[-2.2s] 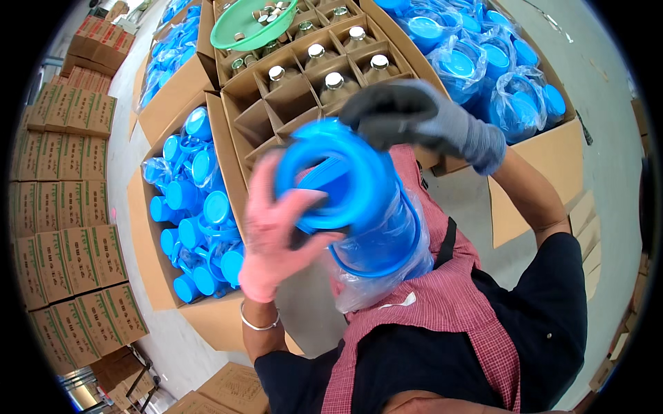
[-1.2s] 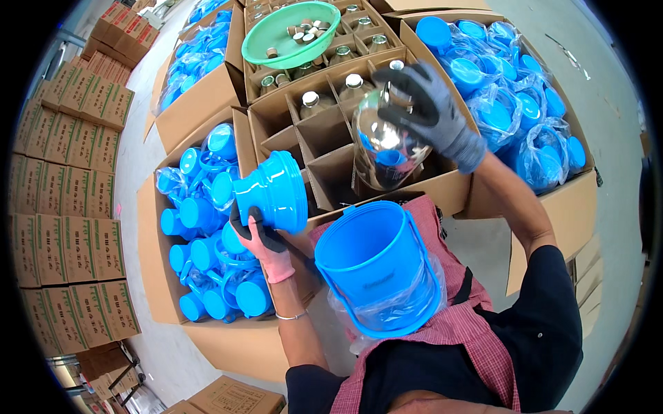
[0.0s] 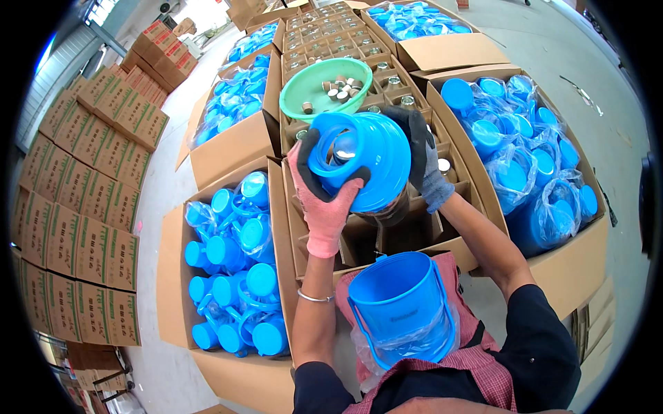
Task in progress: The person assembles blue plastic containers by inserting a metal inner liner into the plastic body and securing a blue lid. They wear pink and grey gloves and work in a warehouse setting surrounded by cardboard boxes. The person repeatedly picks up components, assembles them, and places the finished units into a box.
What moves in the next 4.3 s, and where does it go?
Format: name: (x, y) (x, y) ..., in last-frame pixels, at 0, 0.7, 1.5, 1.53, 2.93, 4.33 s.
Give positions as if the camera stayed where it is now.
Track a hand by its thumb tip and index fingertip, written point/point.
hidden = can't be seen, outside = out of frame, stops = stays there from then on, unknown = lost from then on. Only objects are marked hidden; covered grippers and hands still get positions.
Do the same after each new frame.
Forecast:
blue plastic thermos body: (402, 308) (402, 308) (402, 308) (402, 308) (402, 308) (425, 351)
blue thermos shoulder lid: (359, 162) (396, 164) (379, 174) (380, 176) (343, 178) (397, 270)
shiny silver thermos liner: (381, 197) (396, 176) (376, 188) (378, 189) (374, 242) hidden
left hand: (364, 179)/(306, 135) (414, 193)/(364, 132) (392, 201)/(340, 137) (392, 203)/(341, 137) (311, 153)/(327, 148) (356, 260)/(371, 253)
right hand: (409, 119)/(389, 113) (411, 164)/(410, 151) (399, 162)/(394, 147) (399, 162)/(394, 146) (397, 169)/(379, 171) (397, 270)/(391, 222)

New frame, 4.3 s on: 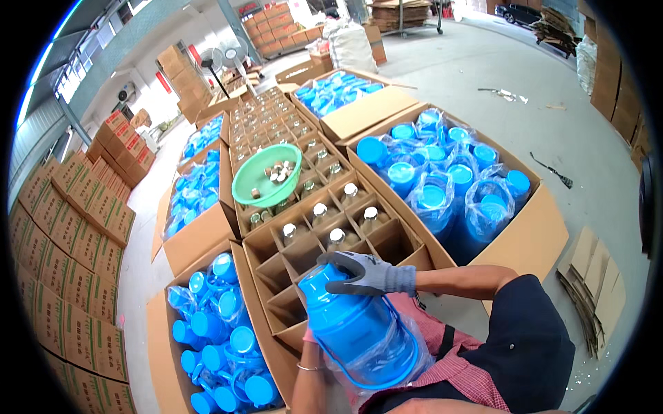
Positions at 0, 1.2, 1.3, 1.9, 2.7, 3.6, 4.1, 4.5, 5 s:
blue plastic thermos body: (368, 342) (404, 338) (402, 352) (402, 342) (392, 356) (398, 357) (364, 313) (368, 325) (384, 324)
blue thermos shoulder lid: (334, 292) (399, 284) (401, 299) (401, 287) (391, 312) (358, 317) (290, 351) hidden hidden
left hand: (313, 302)/(326, 296) (384, 356)/(386, 337) (335, 350)/(367, 339) (394, 359)/(386, 338) (348, 360)/(359, 349) (403, 359)/(418, 341) (287, 330)/(278, 323) (323, 330)/(326, 322) (319, 341)/(320, 335)
right hand: (329, 289)/(322, 260) (382, 272)/(369, 244) (394, 283)/(363, 249) (385, 272)/(371, 259) (372, 305)/(348, 284) (336, 313)/(326, 298) (442, 280)/(436, 267) (414, 304)/(404, 299) (427, 294)/(411, 284)

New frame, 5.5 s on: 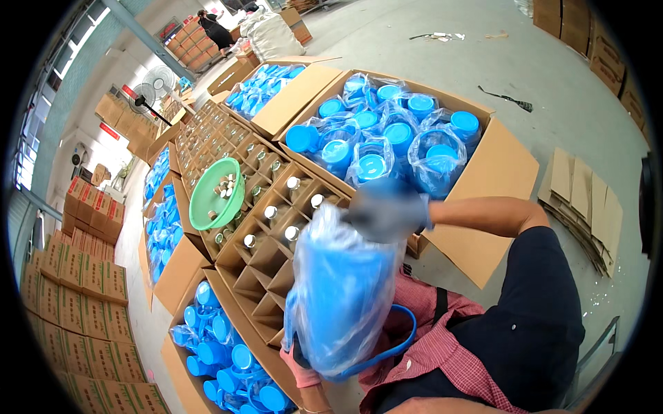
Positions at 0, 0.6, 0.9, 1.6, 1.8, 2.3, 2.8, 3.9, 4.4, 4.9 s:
blue plastic thermos body: (344, 290) (386, 219) (390, 196) (408, 185) (415, 196) (413, 209) stops
blue thermos shoulder lid: hidden (336, 299) (312, 214) (380, 163) (401, 176) (413, 201) stops
shiny silver thermos liner: hidden hidden (277, 218) (368, 154) (392, 170) (410, 201) (408, 201) hidden hidden hidden
blue plastic thermos body: (435, 169) (435, 169) (435, 169) (435, 169) (435, 169) (435, 169) (425, 177) (393, 140) (358, 305) (362, 328)
blue thermos shoulder lid: hidden hidden hidden hidden hidden hidden hidden (362, 51) (300, 267) (306, 293)
blue plastic cup cap: (441, 157) (441, 157) (441, 157) (441, 157) (441, 157) (441, 157) (429, 165) (353, 15) (272, 254) (275, 273)
left hand: (296, 333)/(298, 325) (327, 258)/(322, 226) (265, 174)/(305, 172) (349, 164)/(357, 155) (371, 173)/(371, 161) (397, 224)/(395, 212) (364, 281)/(363, 271) (305, 247)/(295, 233) (326, 305)/(327, 293) (289, 333)/(299, 325)
right hand: (358, 240)/(339, 222) (378, 300)/(345, 300) (373, 189)/(356, 163) (406, 143)/(407, 147) (417, 154)/(418, 155) (423, 216)/(415, 201) (432, 144)/(435, 122) outside (275, 245)/(276, 229) (288, 286)/(287, 276)

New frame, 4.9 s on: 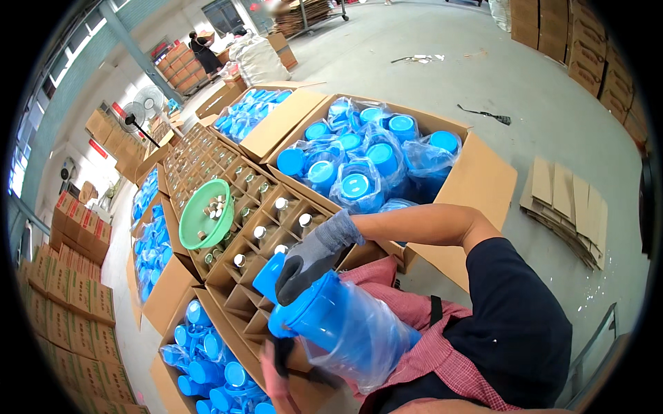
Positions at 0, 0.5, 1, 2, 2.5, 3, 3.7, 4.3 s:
blue plastic thermos body: (357, 331) (351, 323) (346, 323) (346, 324) (345, 327) (351, 333) (346, 333) (342, 330)
blue thermos shoulder lid: (302, 297) (303, 286) (299, 283) (305, 284) (298, 289) (300, 291) (296, 291) (287, 292)
blue plastic cup cap: (273, 277) (283, 265) (278, 255) (309, 246) (395, 204) (402, 215) (394, 215) (394, 215)
left hand: (285, 344)/(294, 337) (275, 285)/(254, 272) (273, 287)/(250, 274) (282, 277)/(274, 261) (271, 289)/(270, 275) (269, 292)/(276, 282) (252, 300)/(259, 289) (255, 296)/(261, 286)
right hand: (286, 289)/(284, 283) (288, 260)/(278, 257) (288, 242)/(274, 245) (319, 234)/(308, 226) (396, 212)/(397, 195) (414, 203)/(409, 207) (290, 275)/(276, 264) (279, 276)/(274, 261)

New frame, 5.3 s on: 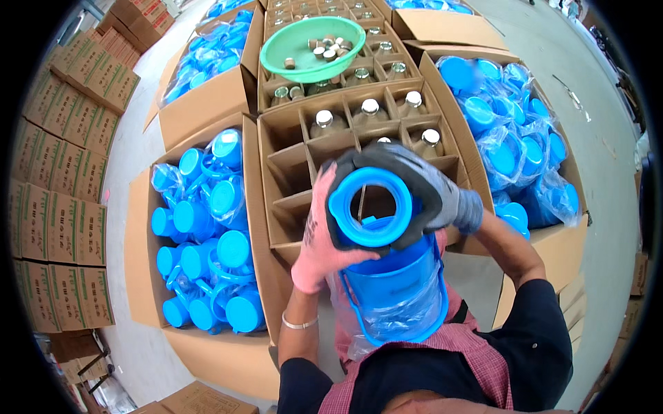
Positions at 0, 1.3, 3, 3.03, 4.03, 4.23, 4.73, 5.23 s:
blue thermos shoulder lid: (373, 209) (296, 206) (374, 110) (374, 109) (341, 118) (341, 125) (298, 60) (327, 97)
shiny silver thermos liner: (325, 125) (354, 70) (371, 129) (371, 129) (364, 149) (363, 154) (347, 132) (360, 192)
left hand: (381, 252)/(338, 169) (291, 224)/(278, 222) (385, 136)/(320, 57) (387, 135)/(320, 58) (355, 148)/(298, 102) (355, 154)/(300, 106) (270, 59)/(257, 40) (288, 78)/(296, 68)
right hand: (394, 236)/(366, 160) (387, 25)/outside (398, 80)/(370, 83) (397, 80)/(370, 83) (391, 94)/(362, 81) (385, 118)/(363, 86) (352, 46)/(333, 44) (389, 72)/(363, 91)

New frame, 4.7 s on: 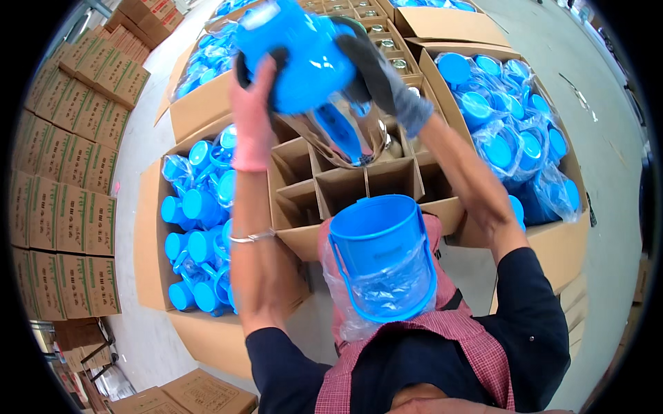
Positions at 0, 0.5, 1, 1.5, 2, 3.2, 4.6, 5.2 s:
blue plastic thermos body: (381, 259) (381, 259) (381, 259) (381, 259) (395, 295) (415, 293) (416, 291) (407, 309)
blue thermos shoulder lid: (295, 57) (321, 89) (366, 189) (382, 201) (416, 252) (459, 245) (447, 238) (409, 256)
shiny silver thermos liner: (337, 119) (348, 171) (363, 176) (377, 180) (390, 184) hidden hidden hidden
left hand: (269, 57)/(259, 40) (286, 73)/(296, 64) (338, 174)/(350, 167) (360, 216)/(348, 194) (352, 223)/(360, 216) (387, 305)/(390, 281) (378, 321)/(381, 283) (407, 316)/(438, 306)
right hand: (341, 44)/(328, 41) (372, 66)/(353, 83) (403, 196)/(390, 180) (388, 167)/(357, 171) (411, 244)/(378, 181) (452, 227)/(439, 188) (435, 217)/(424, 182) (394, 238)/(377, 199)

